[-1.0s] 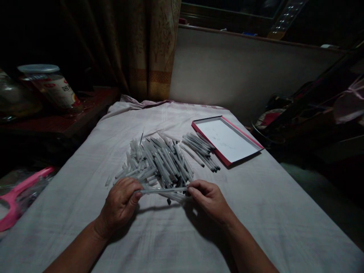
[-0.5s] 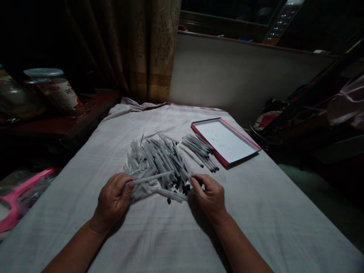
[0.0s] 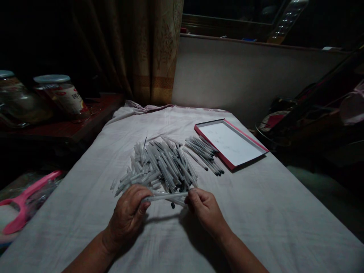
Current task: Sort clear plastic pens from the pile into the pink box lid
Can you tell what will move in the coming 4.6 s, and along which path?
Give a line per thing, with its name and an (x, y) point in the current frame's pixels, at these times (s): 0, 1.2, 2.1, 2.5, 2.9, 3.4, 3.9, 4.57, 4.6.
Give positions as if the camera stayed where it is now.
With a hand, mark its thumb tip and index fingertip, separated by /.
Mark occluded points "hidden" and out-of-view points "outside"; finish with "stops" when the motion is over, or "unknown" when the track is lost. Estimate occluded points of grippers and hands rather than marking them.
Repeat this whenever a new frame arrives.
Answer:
clear plastic pen: (165, 196) (179, 184) hidden hidden hidden hidden hidden hidden hidden
clear plastic pen: (195, 158) (195, 158) (197, 158) (200, 160) (170, 191) stops
left hand: (147, 201)/(152, 198) (129, 177)/(129, 187) (138, 181)/(142, 172) (140, 184)/(145, 174) (149, 195)/(153, 187) (149, 198)/(151, 199) (150, 199)/(153, 198) stops
right hand: (190, 188)/(188, 205) (199, 191)/(192, 187) (206, 171)/(206, 167) (211, 172)/(209, 173) (192, 189)/(192, 191) stops

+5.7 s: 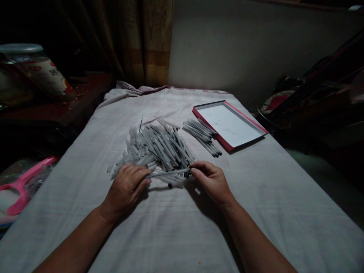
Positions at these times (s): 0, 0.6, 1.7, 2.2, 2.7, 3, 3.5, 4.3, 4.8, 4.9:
clear plastic pen: (167, 173) (162, 170) (136, 153) (166, 180) (161, 180) (161, 181) (175, 150) hidden hidden hidden
bunch of black-tipped clear pens: (202, 136) (202, 136) (202, 136) (202, 136) (202, 136) (202, 136) (202, 136) (194, 128) (201, 134) (202, 135)
left hand: (148, 180)/(151, 176) (139, 177)/(135, 192) (115, 162)/(115, 163) (146, 180)/(147, 178) (148, 182)/(151, 178) (143, 179)/(140, 190) (135, 160)/(139, 149) (131, 162)/(134, 151) stops
right hand: (191, 170)/(189, 168) (201, 164)/(198, 163) (198, 167)/(197, 171) (189, 173)/(192, 188) (180, 182)/(182, 192) (183, 181)/(180, 181) (183, 158)/(180, 155) (188, 132)/(194, 125) (198, 140)/(200, 133) (198, 140)/(202, 134)

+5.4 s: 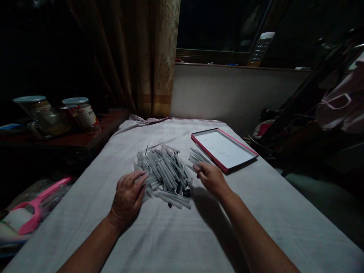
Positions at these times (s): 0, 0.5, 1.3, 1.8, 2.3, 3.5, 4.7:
clear plastic pen: (196, 171) (176, 193) (171, 191) (169, 191) (167, 191) stops
left hand: (144, 186)/(149, 177) (158, 197)/(160, 192) (148, 195)/(148, 204) (150, 195)/(152, 192) (153, 196)/(153, 191) (154, 197)/(153, 192) (147, 192)/(148, 192)
right hand: (195, 170)/(192, 171) (186, 197)/(181, 193) (191, 188)/(186, 189) (189, 185)/(188, 198) (187, 186)/(185, 194) (187, 187)/(186, 191) (190, 186)/(190, 186)

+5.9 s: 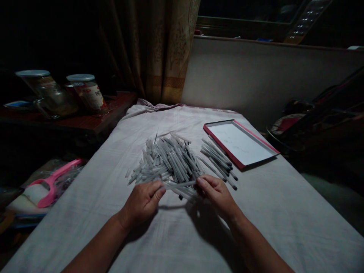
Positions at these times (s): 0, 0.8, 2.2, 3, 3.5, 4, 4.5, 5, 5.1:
left hand: (165, 190)/(159, 198) (155, 168)/(156, 155) (167, 193)/(169, 189) (169, 196)/(169, 193) (169, 197)/(170, 194) (170, 196)/(170, 194) (170, 195)/(171, 195) (170, 196)/(171, 194) (168, 194)/(169, 191)
right hand: (195, 179)/(197, 192) (209, 169)/(205, 168) (205, 184)/(204, 190) (206, 187)/(204, 188) (205, 189)/(203, 186) (205, 187)/(203, 187) (208, 189)/(205, 187) (207, 190)/(203, 191) (209, 188)/(206, 192)

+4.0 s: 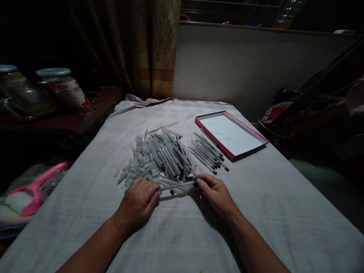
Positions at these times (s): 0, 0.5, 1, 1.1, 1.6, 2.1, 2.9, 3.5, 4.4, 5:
clear plastic pen: (175, 186) (175, 183) (175, 186) (176, 185) (144, 168) (175, 191) (189, 161) hidden hidden hidden
clear plastic pen: hidden hidden hidden hidden hidden hidden (201, 157) (200, 157) (174, 185) (171, 184)
left hand: (160, 192)/(161, 190) (159, 192)/(161, 191) (159, 192)/(161, 190) (157, 190)/(159, 188) (129, 174)/(130, 169) (159, 193)/(162, 188) (152, 183)/(158, 174) (148, 183)/(153, 174) (155, 191)/(159, 185) (153, 189)/(155, 186)
right hand: (194, 180)/(193, 180) (199, 182)/(196, 180) (197, 183)/(194, 184) (198, 181)/(197, 185) (199, 182)/(196, 186) (194, 185)/(196, 199) (202, 170)/(198, 167) (209, 160)/(206, 161) (191, 180)/(190, 184) (191, 184)/(187, 180)

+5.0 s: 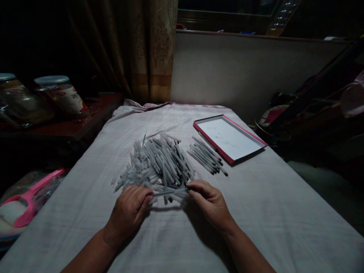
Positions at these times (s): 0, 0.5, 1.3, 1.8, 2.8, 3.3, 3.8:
clear plastic pen: (169, 192) (169, 193) (172, 194) (171, 195) (169, 190) (159, 180) (159, 179)
thin pen refill: hidden hidden hidden hidden hidden (199, 175) (187, 164)
left hand: (151, 197)/(153, 195) (151, 198)/(153, 195) (153, 198)/(155, 194) (154, 199)/(156, 194) (151, 196)/(153, 193) (143, 189)/(146, 183) (141, 188)/(145, 182)
right hand: (190, 191)/(186, 187) (191, 190)/(188, 188) (192, 188)/(190, 190) (191, 190)/(189, 195) (193, 189)/(188, 188) (208, 171)/(205, 175) (192, 173)/(190, 166)

